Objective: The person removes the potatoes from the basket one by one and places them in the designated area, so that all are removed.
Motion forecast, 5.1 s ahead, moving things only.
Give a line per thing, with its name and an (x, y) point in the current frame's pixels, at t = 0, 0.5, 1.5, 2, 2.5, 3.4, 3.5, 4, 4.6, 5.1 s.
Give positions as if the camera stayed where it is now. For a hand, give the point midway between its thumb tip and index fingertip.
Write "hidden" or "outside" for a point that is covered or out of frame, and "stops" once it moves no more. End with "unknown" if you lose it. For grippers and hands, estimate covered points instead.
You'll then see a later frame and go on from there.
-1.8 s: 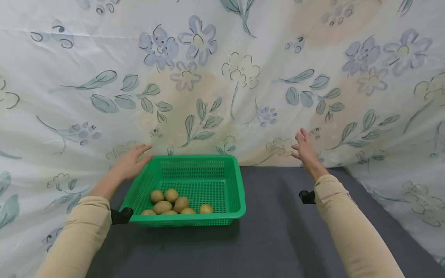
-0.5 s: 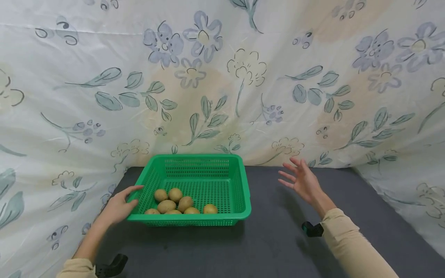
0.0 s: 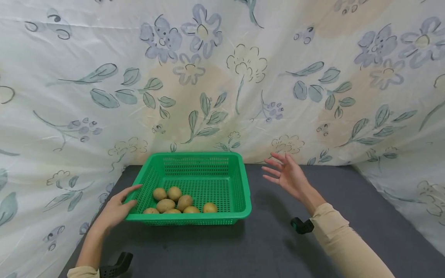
right hand: (279, 152) (257, 148) (214, 153) (202, 177) (195, 180) (197, 200) (198, 202) (203, 209) stops

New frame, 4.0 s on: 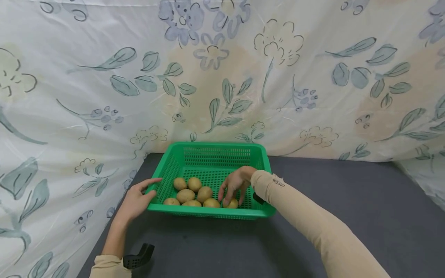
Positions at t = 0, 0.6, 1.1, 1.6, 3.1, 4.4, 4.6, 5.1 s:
yellow-brown potato: (231, 204) (229, 203) (229, 203) (226, 191) (264, 146) (305, 169) (307, 173) (307, 178)
right hand: (223, 204) (224, 207) (224, 206) (221, 192) (264, 142) (303, 165) (306, 169) (304, 174)

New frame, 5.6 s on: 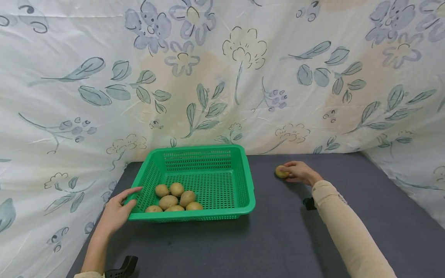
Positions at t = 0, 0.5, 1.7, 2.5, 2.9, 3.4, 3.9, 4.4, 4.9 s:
right hand: (284, 168) (292, 161) (296, 138) (279, 129) (257, 119) (230, 127) (217, 136) (204, 147) (190, 165)

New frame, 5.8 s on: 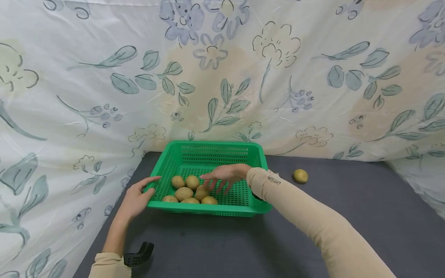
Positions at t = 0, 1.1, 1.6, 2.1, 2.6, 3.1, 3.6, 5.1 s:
yellow-brown potato: (209, 201) (207, 201) (208, 200) (211, 198) (213, 197) (212, 187) (216, 166) (273, 139)
right hand: (203, 184) (204, 204) (205, 204) (207, 200) (209, 196) (210, 185) (215, 164) (276, 134)

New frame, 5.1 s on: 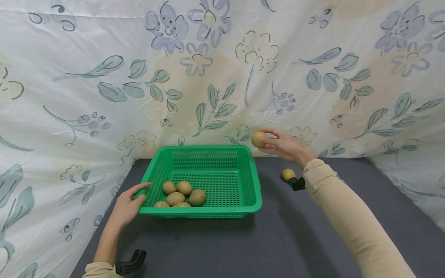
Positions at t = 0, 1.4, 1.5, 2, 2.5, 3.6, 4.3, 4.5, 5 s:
yellow-brown potato: (259, 140) (299, 151) (300, 153) (305, 165) (306, 173) stops
right hand: (262, 135) (303, 146) (304, 148) (308, 160) (307, 167) (307, 168) (311, 167) (312, 167) (316, 168)

